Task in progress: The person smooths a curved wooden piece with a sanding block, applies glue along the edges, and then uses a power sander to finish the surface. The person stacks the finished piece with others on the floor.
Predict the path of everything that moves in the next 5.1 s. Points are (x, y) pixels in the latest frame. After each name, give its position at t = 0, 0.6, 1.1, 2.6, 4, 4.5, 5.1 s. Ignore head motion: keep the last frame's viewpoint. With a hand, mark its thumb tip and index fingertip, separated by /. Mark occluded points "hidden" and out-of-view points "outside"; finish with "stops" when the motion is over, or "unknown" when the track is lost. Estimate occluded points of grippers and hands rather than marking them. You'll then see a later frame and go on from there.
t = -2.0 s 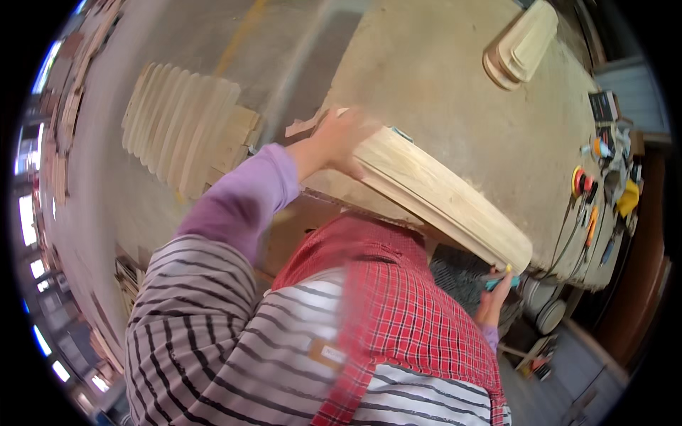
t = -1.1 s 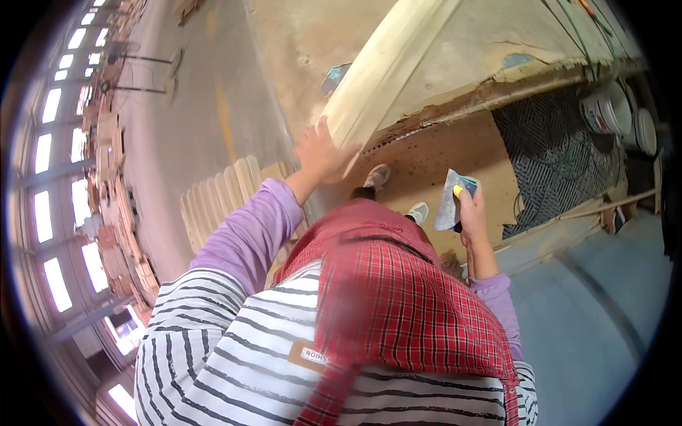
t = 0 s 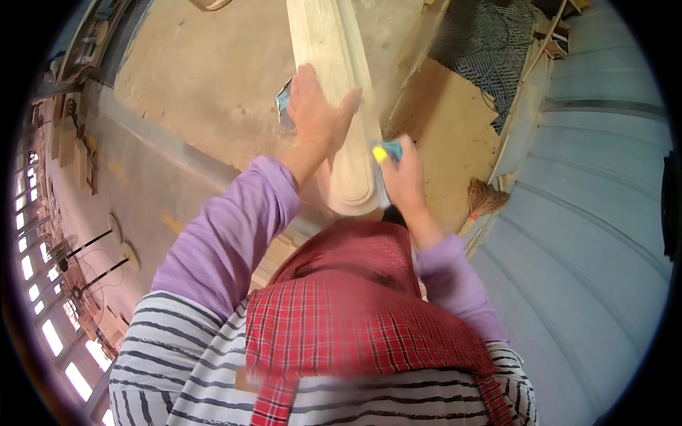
stack of long curved wooden pieces: (332, 64) (329, 66) (328, 65) (329, 60) (323, 70) (322, 67) (325, 51)
teal sanding block with sandpaper: (387, 168) (388, 174) (381, 153) (376, 144) (383, 188) (376, 185) (455, 206)
left hand: (357, 94)/(305, 67) (352, 93)/(303, 67) (352, 90)/(303, 63) (346, 86)/(300, 60) (340, 84)/(296, 61) (331, 73)/(297, 55) (371, 176)/(363, 134)
right hand: (381, 152)/(392, 150) (379, 151)/(394, 152) (373, 129)/(388, 128) (370, 126)/(384, 124) (377, 163)/(387, 157) (373, 170)/(383, 163) (456, 190)/(459, 188)

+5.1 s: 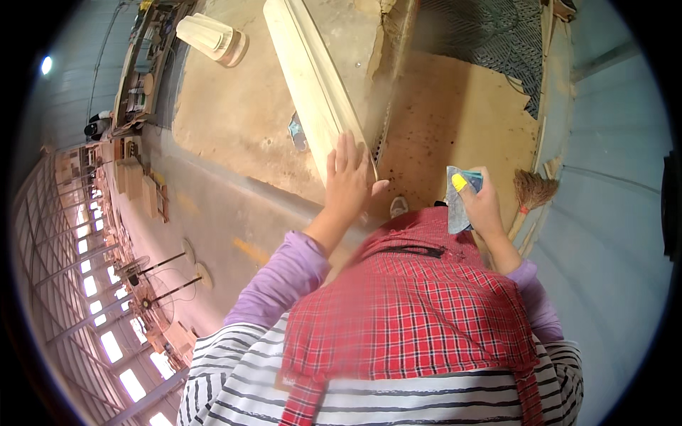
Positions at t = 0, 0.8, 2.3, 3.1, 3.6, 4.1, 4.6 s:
teal sanding block with sandpaper: (461, 197) (469, 191) (410, 195) (417, 176) (416, 172) (375, 174) (371, 155)
left hand: (382, 181)/(365, 145) (391, 189)/(361, 156) (374, 193)/(363, 155) (374, 192)/(377, 161) (374, 184)/(378, 161) (329, 113)/(303, 106) (333, 114)/(306, 105)
right hand: (457, 180)/(463, 179) (460, 177)/(463, 172) (404, 204)/(415, 178) (412, 186)/(424, 167) (409, 175)/(417, 166) (372, 172)/(376, 164) (371, 154)/(373, 149)

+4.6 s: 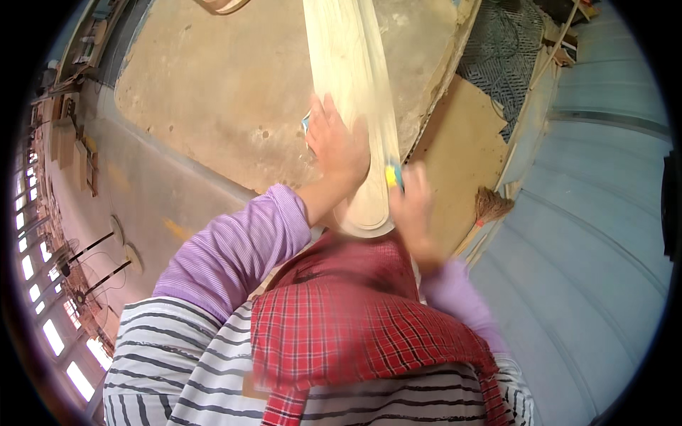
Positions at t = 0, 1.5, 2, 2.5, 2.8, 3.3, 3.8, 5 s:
stack of long curved wooden pieces: (352, 85) (350, 91) (349, 94) (345, 93) (349, 88) (346, 88) hidden (343, 73)
teal sanding block with sandpaper: (396, 179) (392, 146) (396, 209) (390, 209) (379, 124) (385, 174) (392, 206) (505, 213)
right hand: (397, 177)/(400, 173) (394, 155)/(398, 147) (397, 191)/(400, 183) (394, 201)/(393, 192) (388, 136)/(391, 131) (390, 171)/(391, 166) (394, 189)/(395, 181) (504, 200)/(505, 198)

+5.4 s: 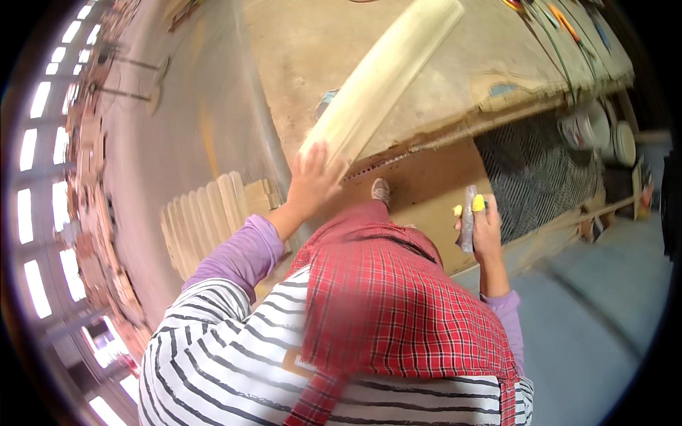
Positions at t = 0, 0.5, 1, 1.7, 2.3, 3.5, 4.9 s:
stack of long curved wooden pieces: (375, 83) (378, 91) (393, 107) (382, 118) (383, 118) (384, 113) (453, 80)
teal sanding block with sandpaper: (469, 218) (395, 61) (425, 59) (391, 94) (391, 94) (393, 87) (465, 7)
left hand: (337, 188)/(336, 152) (356, 182)/(362, 159) (377, 187)/(336, 182) (356, 175)/(306, 171) (377, 156)/(336, 180) (382, 167)/(348, 170) (420, 87)/(403, 84)
right hand: (475, 199)/(471, 203) (398, 70)/(397, 53) (421, 66)/(412, 52) (397, 105)/(381, 91) (396, 105)/(379, 91) (392, 101)/(380, 87) outside

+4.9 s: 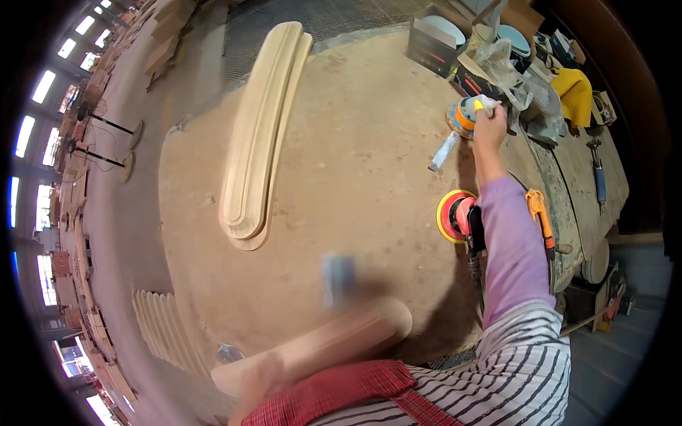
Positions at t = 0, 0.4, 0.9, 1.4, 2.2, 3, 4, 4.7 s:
stack of long curved wooden pieces: (320, 346) (297, 358) (297, 368) (291, 370) (286, 392) (281, 386) stops
small white glue bottle: (487, 103) (347, 283) (250, 377) (247, 374) (244, 392) (279, 405) stops
small folded gray sandpaper: hidden hidden hidden (363, 323) (361, 365) (323, 414) (303, 409) (302, 408)
left hand: (281, 358)/(272, 345) (358, 291)/(345, 263) (252, 374)/(248, 371) (252, 374)/(240, 369) (254, 400)/(252, 390) (284, 405)/(288, 404) stops
right hand: (477, 110)/(483, 104) (352, 267)/(347, 262) (389, 148)/(396, 129) (363, 333)/(360, 307) (350, 370)/(359, 356) (318, 418)/(318, 407) (305, 414)/(304, 409) (302, 412)/(301, 409)

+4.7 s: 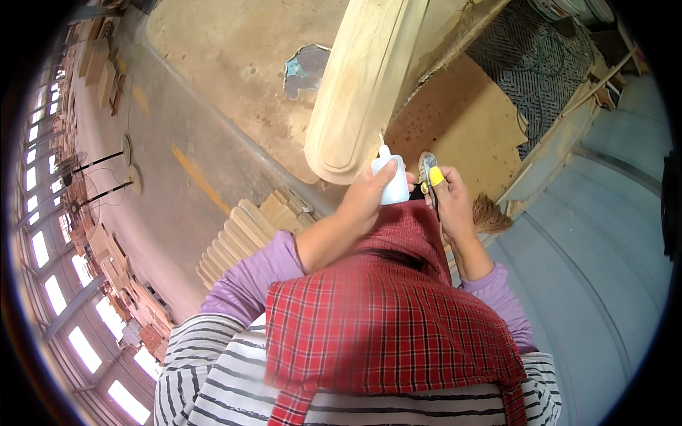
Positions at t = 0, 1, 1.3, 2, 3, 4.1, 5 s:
stack of long curved wooden pieces: (370, 59) (370, 59) (370, 59) (370, 59) (370, 59) (377, 43) (372, 49)
small white glue bottle: (390, 178) (395, 173) (390, 172) (387, 173) (384, 178) (367, 52) (365, 52)
small folded gray sandpaper: (428, 170) (418, 172) (422, 178) (426, 172) (419, 174) (393, 115) (387, 129)
left hand: (393, 161)/(400, 166) (404, 156)/(410, 168) (398, 155)/(405, 161) (389, 149)/(405, 159) (378, 152)/(399, 166) (381, 57)/(387, 48) (377, 56)/(385, 47)
right hand: (432, 177)/(428, 174) (396, 199)/(404, 174) (406, 199)/(407, 181) (426, 182)/(423, 176) (417, 179)/(416, 181) (393, 127)/(397, 128) (389, 128)/(397, 131)

